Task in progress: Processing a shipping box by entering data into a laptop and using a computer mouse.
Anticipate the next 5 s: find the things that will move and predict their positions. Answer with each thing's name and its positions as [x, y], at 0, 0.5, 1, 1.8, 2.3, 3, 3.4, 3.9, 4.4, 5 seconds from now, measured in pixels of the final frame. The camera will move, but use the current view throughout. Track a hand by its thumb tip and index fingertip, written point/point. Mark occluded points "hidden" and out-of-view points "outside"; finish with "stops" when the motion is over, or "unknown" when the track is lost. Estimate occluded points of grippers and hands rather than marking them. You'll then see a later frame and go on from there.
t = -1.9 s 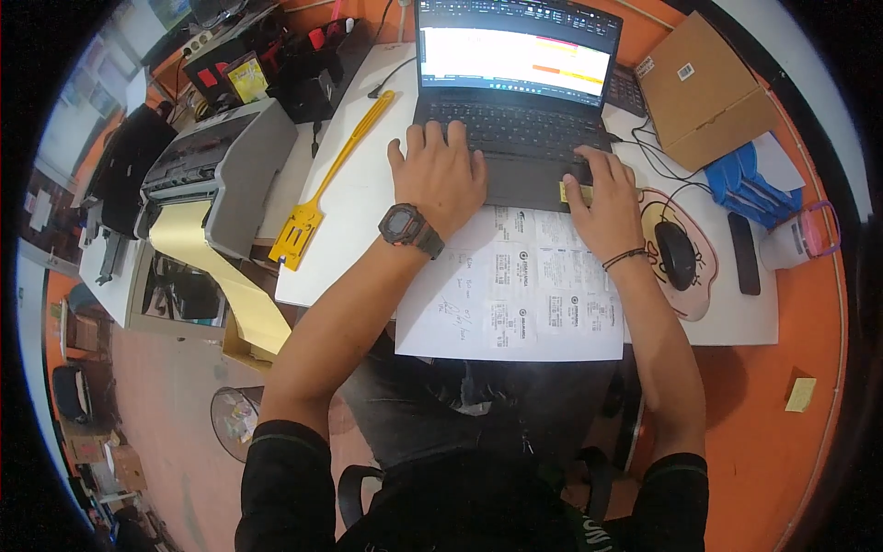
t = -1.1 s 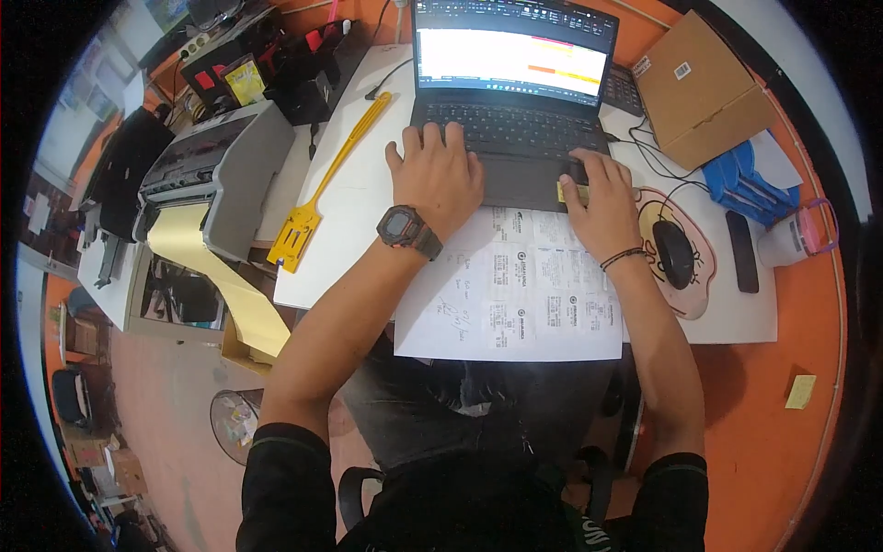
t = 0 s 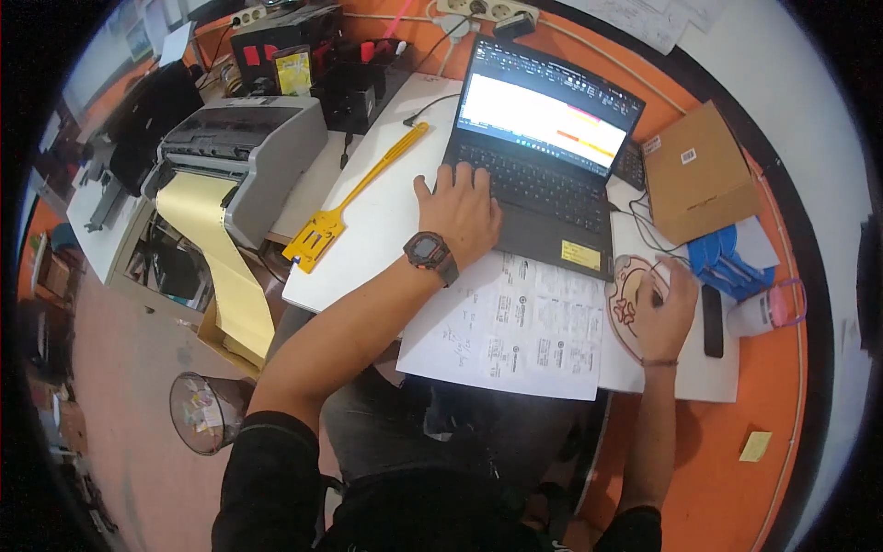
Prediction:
right hand: [645, 278]/[661, 257] [642, 310]/[663, 283] [641, 307]/[654, 285] [641, 307]/[650, 287] [642, 306]/[650, 286] [643, 309]/[661, 287] [643, 309]/[660, 287] [643, 308]/[660, 286] [644, 308]/[660, 285] [643, 310]/[651, 287]

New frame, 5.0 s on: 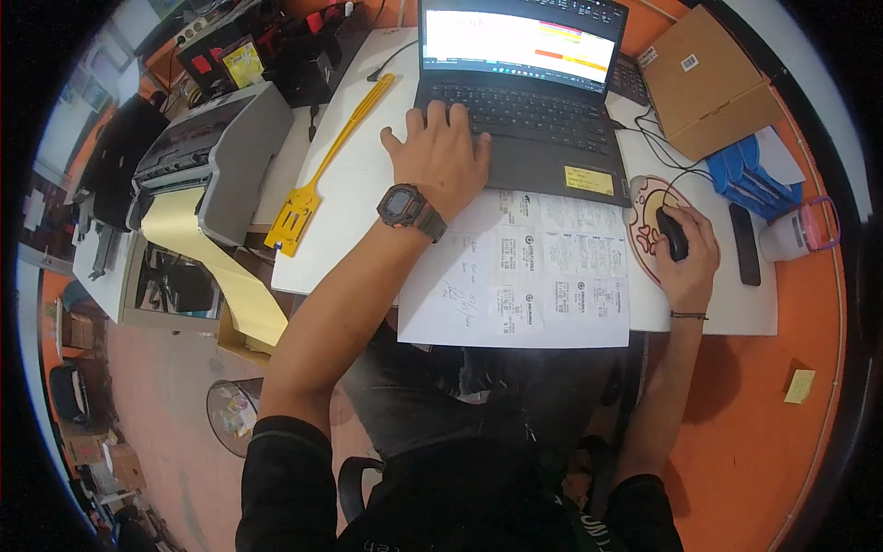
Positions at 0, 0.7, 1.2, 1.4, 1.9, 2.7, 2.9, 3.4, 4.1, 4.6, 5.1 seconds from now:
right hand: [667, 237]/[671, 210] [667, 236]/[681, 208] [668, 237]/[679, 210] [668, 237]/[675, 212] [665, 237]/[679, 198] [581, 162]/[593, 144] [588, 160]/[599, 150] [601, 156]/[606, 155] [585, 163]/[584, 148] [587, 161]/[595, 148] [588, 162]/[595, 146]

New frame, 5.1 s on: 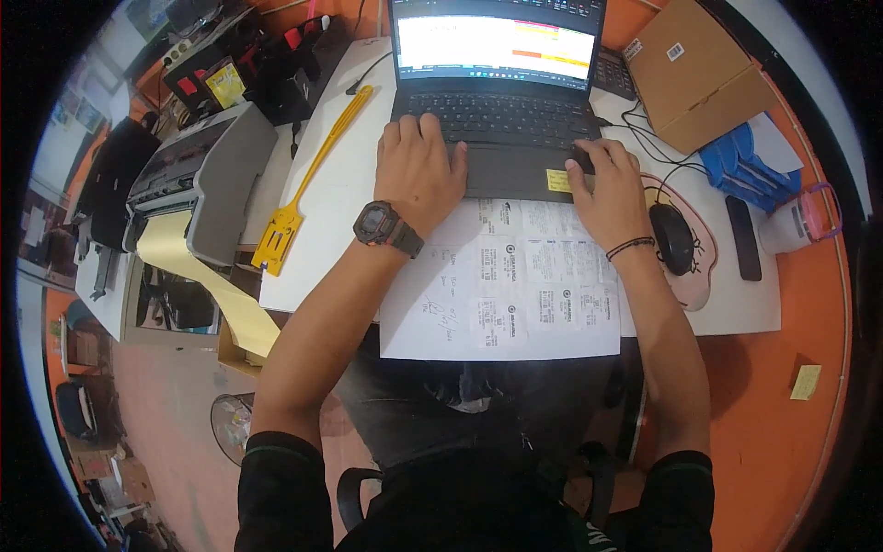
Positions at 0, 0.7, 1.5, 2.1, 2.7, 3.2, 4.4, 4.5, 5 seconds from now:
left hand: [457, 145]/[432, 138] [475, 162]/[455, 123] [477, 159]/[452, 123] [475, 140]/[446, 121] [471, 145]/[453, 135] [448, 143]/[435, 142] [446, 146]/[435, 139] [446, 145]/[434, 137] [439, 142]/[428, 137]
right hand: [574, 163]/[581, 146] [571, 166]/[580, 147] [572, 166]/[579, 147] [574, 163]/[578, 144] [550, 209]/[536, 169] [530, 214]/[527, 180] [524, 216]/[523, 177] [524, 216]/[523, 177] [522, 208]/[522, 168]

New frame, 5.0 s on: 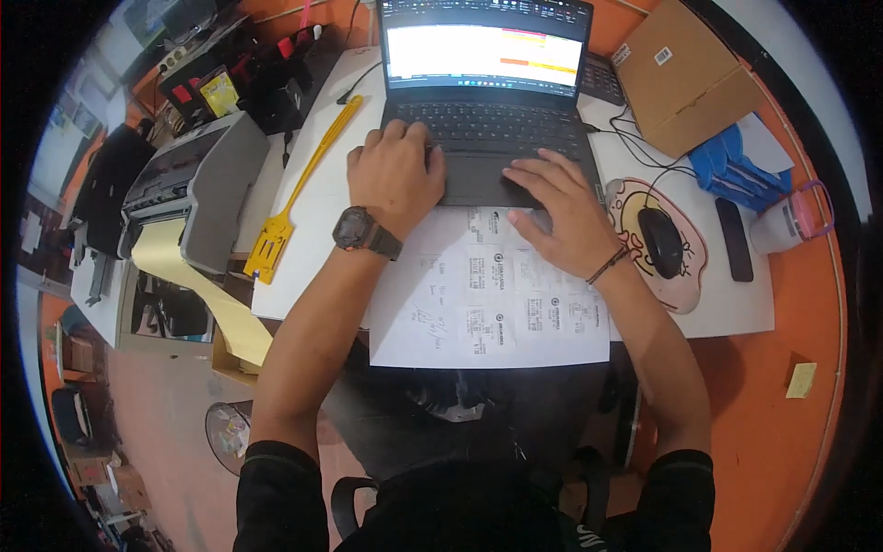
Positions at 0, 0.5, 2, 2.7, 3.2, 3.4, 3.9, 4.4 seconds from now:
right hand: [516, 215]/[515, 176] [521, 214]/[520, 187] [524, 215]/[524, 186] [544, 189]/[551, 170] [519, 220]/[514, 183] [515, 220]/[510, 182] [561, 174]/[575, 152] [555, 176]/[566, 149]

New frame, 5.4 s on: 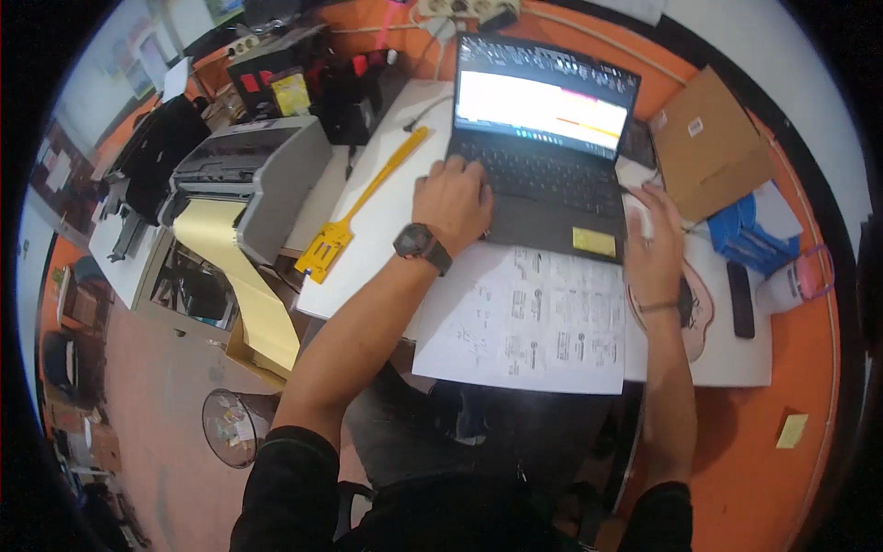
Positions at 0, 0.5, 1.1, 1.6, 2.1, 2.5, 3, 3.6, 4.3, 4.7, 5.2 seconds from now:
left hand: [480, 188]/[471, 185] [499, 196]/[494, 185] [479, 193]/[472, 175] [476, 189]/[467, 169] [480, 191]/[472, 185] [479, 193]/[472, 187] [488, 194]/[485, 186] [487, 195]/[482, 191] [476, 191]/[470, 184] stops
right hand: [627, 216]/[632, 195] [666, 287]/[677, 260] [660, 298]/[670, 278] [662, 297]/[671, 278] [660, 296]/[672, 273] [659, 291]/[669, 271] [660, 295]/[675, 269] [664, 295]/[680, 272] [663, 297]/[683, 266] [663, 296]/[676, 271] [663, 297]/[674, 272]

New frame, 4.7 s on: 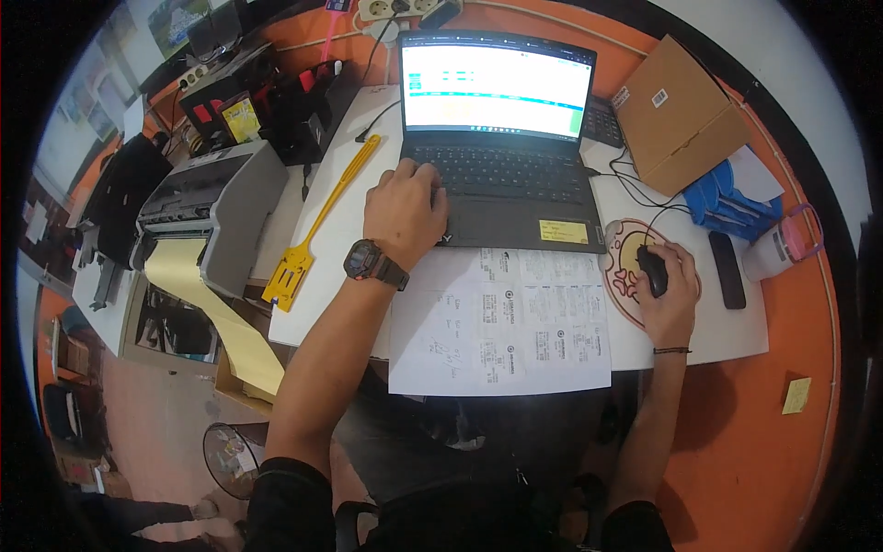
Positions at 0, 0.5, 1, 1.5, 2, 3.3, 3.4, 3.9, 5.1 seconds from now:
left hand: [438, 193]/[432, 186] [439, 195]/[433, 187] [441, 194]/[435, 184] [455, 200]/[443, 176] [453, 193]/[434, 182] [480, 212]/[461, 176] [478, 211]/[460, 180] [475, 211]/[460, 180] [479, 215]/[471, 183]

